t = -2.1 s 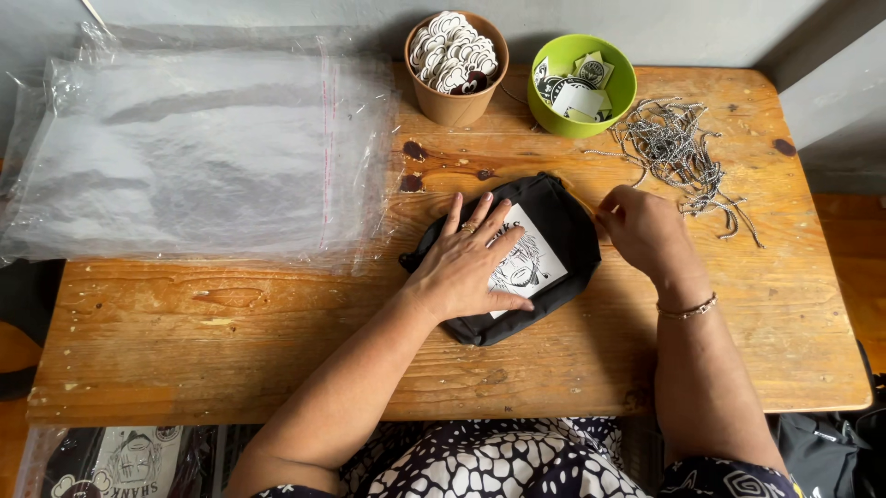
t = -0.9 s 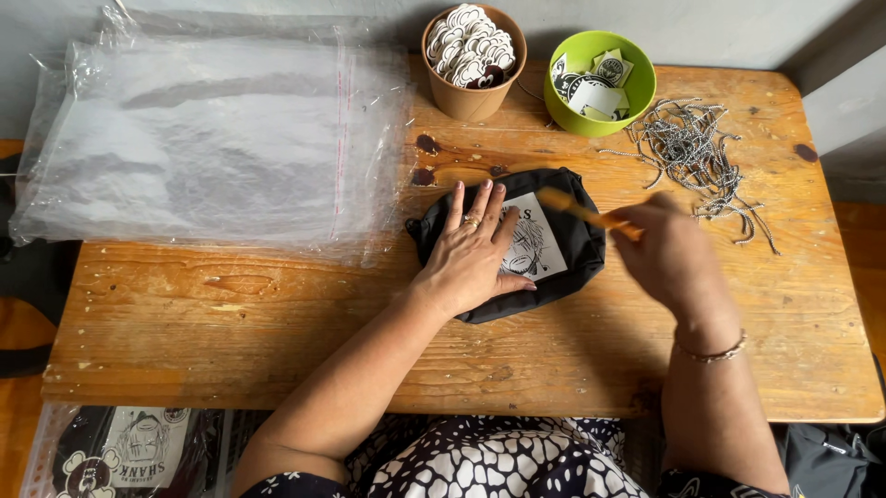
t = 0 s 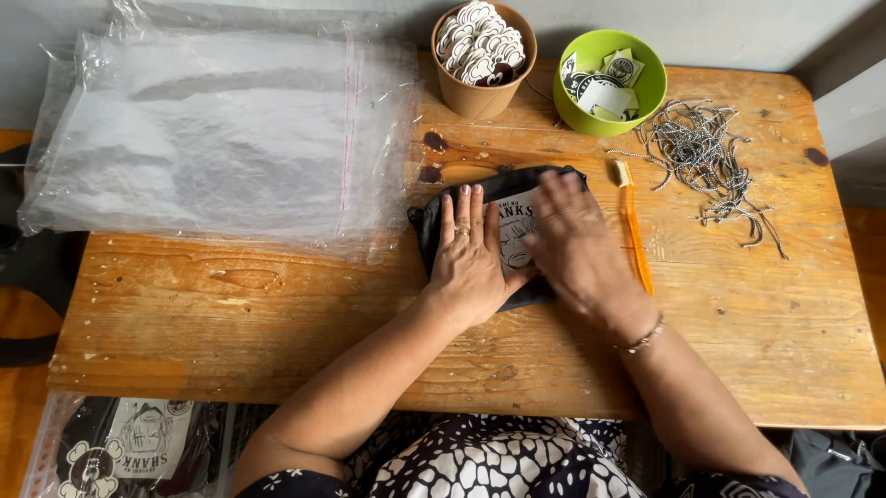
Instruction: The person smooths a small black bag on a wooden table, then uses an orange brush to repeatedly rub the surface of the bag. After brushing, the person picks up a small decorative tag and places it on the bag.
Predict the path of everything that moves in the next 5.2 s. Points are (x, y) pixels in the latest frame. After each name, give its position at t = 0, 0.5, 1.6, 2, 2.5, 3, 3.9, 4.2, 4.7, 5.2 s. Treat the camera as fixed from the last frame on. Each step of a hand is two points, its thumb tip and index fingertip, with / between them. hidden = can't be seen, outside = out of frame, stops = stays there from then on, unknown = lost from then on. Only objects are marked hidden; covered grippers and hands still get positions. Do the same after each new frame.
small black bag with white printed patch: (511, 238) (512, 244) (524, 248) (528, 246) (545, 252) (542, 255) (521, 250) (525, 241) (517, 240) (513, 250)
left hand: (546, 266)/(493, 208) (540, 280)/(495, 206) (499, 197)/(493, 193) (498, 186)/(501, 190) (512, 196)/(516, 201) (504, 195)/(508, 203) (489, 254)/(486, 205) (499, 250)/(488, 196) (510, 269)/(484, 198) (505, 280)/(489, 206)
right hand: (524, 237)/(534, 189) (510, 237)/(521, 187) (577, 185)/(574, 172) (555, 192)/(549, 193) (520, 210)/(527, 210) (633, 168)/(622, 190) (545, 223)/(592, 179) (479, 286)/(502, 229) (505, 259)/(539, 198) (551, 217)/(577, 195)

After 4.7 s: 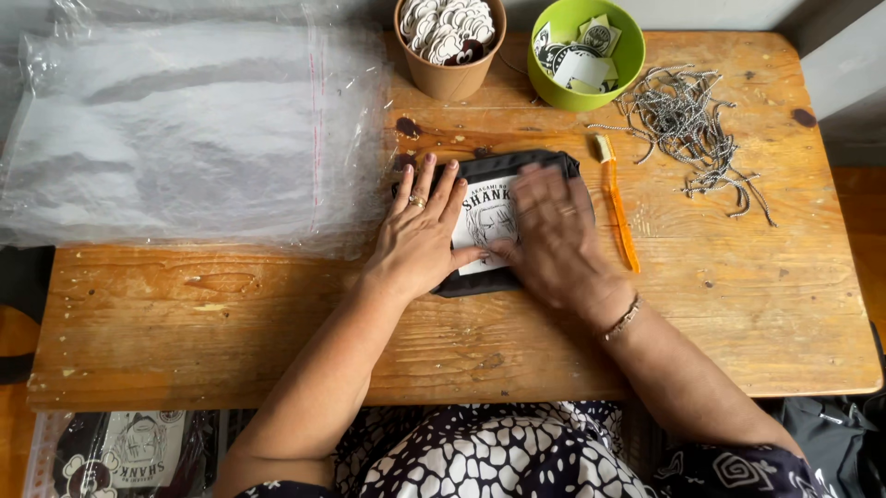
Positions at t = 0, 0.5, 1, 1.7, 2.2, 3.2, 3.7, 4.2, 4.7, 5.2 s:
skull-and-crossbones tag: hidden hidden hidden (469, 64) (475, 64) (484, 65) (509, 201) (520, 204) (521, 209) (516, 194)
left hand: (492, 254)/(462, 183) (487, 267)/(467, 191) (464, 210)/(460, 194) (450, 88)/(443, 80) (462, 78)/(449, 61) (469, 27)/(458, 36) (513, 165)/(507, 164) (517, 180)/(516, 174) (517, 193)/(518, 188) (511, 176)/(512, 168)
right hand: (485, 245)/(518, 179) (531, 198)/(556, 173) (542, 204)/(544, 178) (496, 80)/(485, 61) (495, 66)/(489, 42) (505, 39)/(516, 22) (524, 178)/(525, 166) (596, 157)/(591, 147) (646, 158)/(647, 150) (591, 147)/(587, 147)

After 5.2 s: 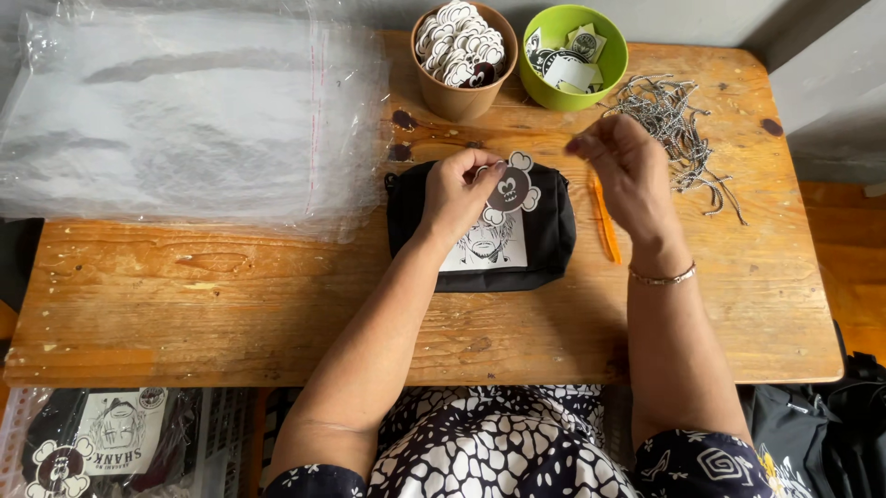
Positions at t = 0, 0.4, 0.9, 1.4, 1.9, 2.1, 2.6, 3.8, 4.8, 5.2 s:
short black-and-white string: (574, 145) (487, 169) hidden hidden hidden hidden hidden (514, 162) (503, 166) (511, 166)
left hand: (502, 169)/(503, 161) (497, 171)/(508, 163) (500, 165)/(506, 173) (497, 175)/(502, 174) (492, 167)/(493, 153) (489, 166)/(492, 154) (496, 173)/(500, 150) (513, 177)/(521, 154) (508, 169)/(513, 172) (481, 151)/(479, 158)
right hand: (578, 141)/(574, 140) (495, 172)/(494, 163) (508, 178)/(507, 166) (506, 179)/(505, 168) (515, 163)/(515, 166) (594, 115)/(588, 123) (513, 167)/(512, 172) (520, 161)/(523, 172) (504, 170)/(508, 168) (494, 188)/(505, 162)

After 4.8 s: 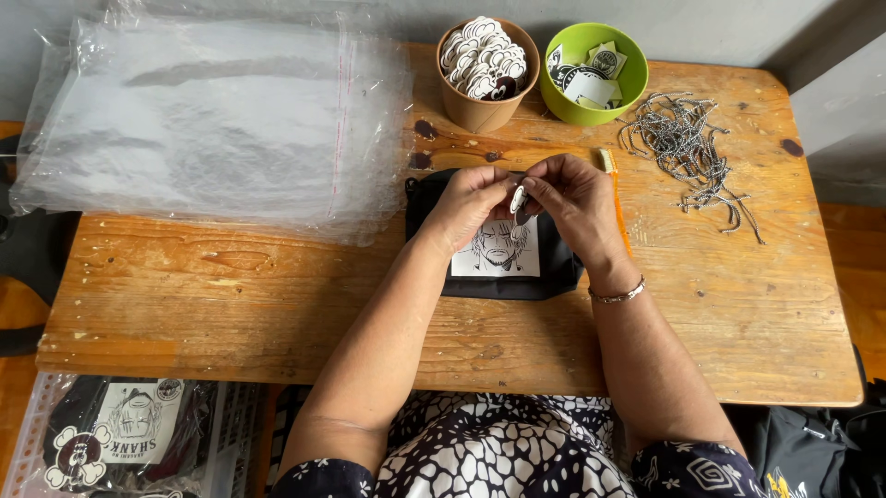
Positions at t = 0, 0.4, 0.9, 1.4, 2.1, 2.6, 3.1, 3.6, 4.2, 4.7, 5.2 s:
skull-and-crossbones tag: (521, 201) (518, 198) (520, 204) (516, 217) (517, 222) (514, 232) (512, 230) (516, 231) (517, 231) (518, 236) (554, 203)
short black-and-white string: (522, 177) (529, 178) (510, 187) (491, 206) (488, 208) (484, 206) (528, 169) (521, 167) (526, 172) (525, 178) (523, 190)
left hand: (526, 181)/(531, 184) (500, 163)/(498, 169) (500, 161)/(498, 163) (504, 165)/(501, 169) (508, 167)/(499, 179) (502, 170)/(493, 182) (512, 178)/(504, 176) (507, 173)/(501, 175) (511, 172)/(506, 175) (518, 174)/(515, 174) (514, 182)/(510, 179)
right hand: (522, 181)/(526, 180) (511, 199)/(524, 173) (512, 205)/(511, 199) (515, 201)/(513, 187) (502, 195)/(504, 197) (490, 214)/(494, 216) (548, 176)/(550, 160) (540, 187)/(534, 162) (540, 180)/(537, 179) (523, 186)/(524, 190) (583, 202)/(588, 218)

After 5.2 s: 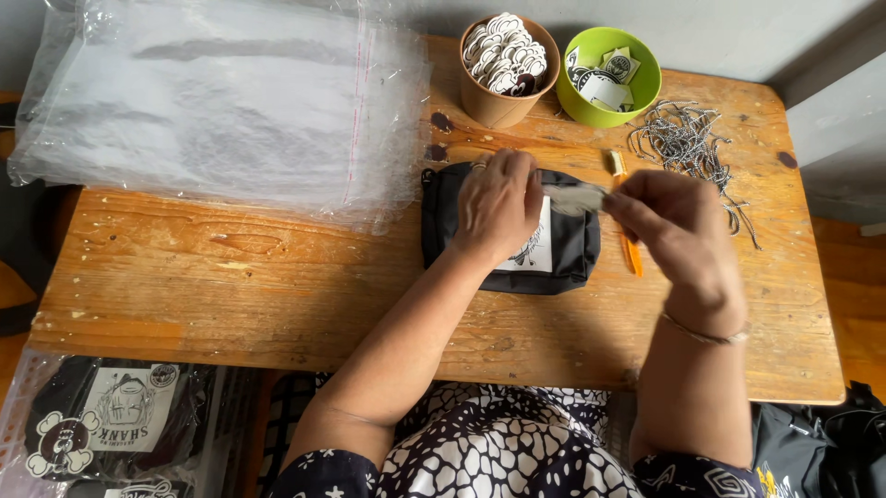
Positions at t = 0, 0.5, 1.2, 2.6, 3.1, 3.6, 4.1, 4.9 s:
skull-and-crossbones tag: (574, 199) (542, 240) (536, 242) (533, 242) (531, 242) (520, 244) stops
left hand: (534, 178)/(529, 175) (514, 222)/(520, 189) (563, 169)/(565, 180) (581, 185)/(572, 182) (585, 193)/(579, 189) (586, 187)/(584, 182) (576, 189)/(573, 194) (568, 189)/(558, 188)
right hand: (607, 199)/(610, 214) (545, 191)/(544, 192) (541, 202)/(546, 210) (559, 203)/(555, 206) (534, 211)/(539, 212) (525, 216)/(530, 218) stops

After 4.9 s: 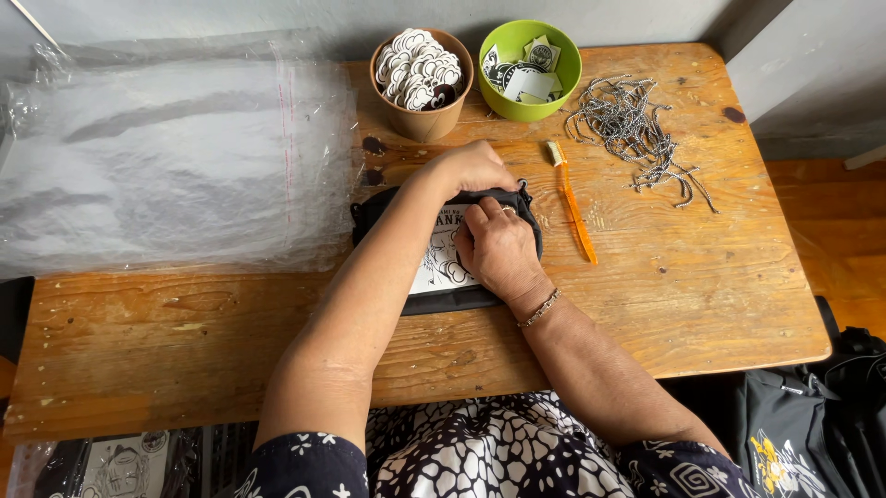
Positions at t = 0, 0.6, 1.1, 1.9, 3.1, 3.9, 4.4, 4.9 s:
small black bag with white printed patch: (447, 250) (449, 250) (448, 251) (440, 259) (438, 268) (441, 264) stops
left hand: (512, 188)/(504, 188) (518, 199)/(517, 189) (515, 200)/(516, 198) (500, 187)/(501, 186) (492, 187)/(502, 194) (495, 189)/(492, 188) (495, 196)/(491, 186) (498, 182)/(490, 173)

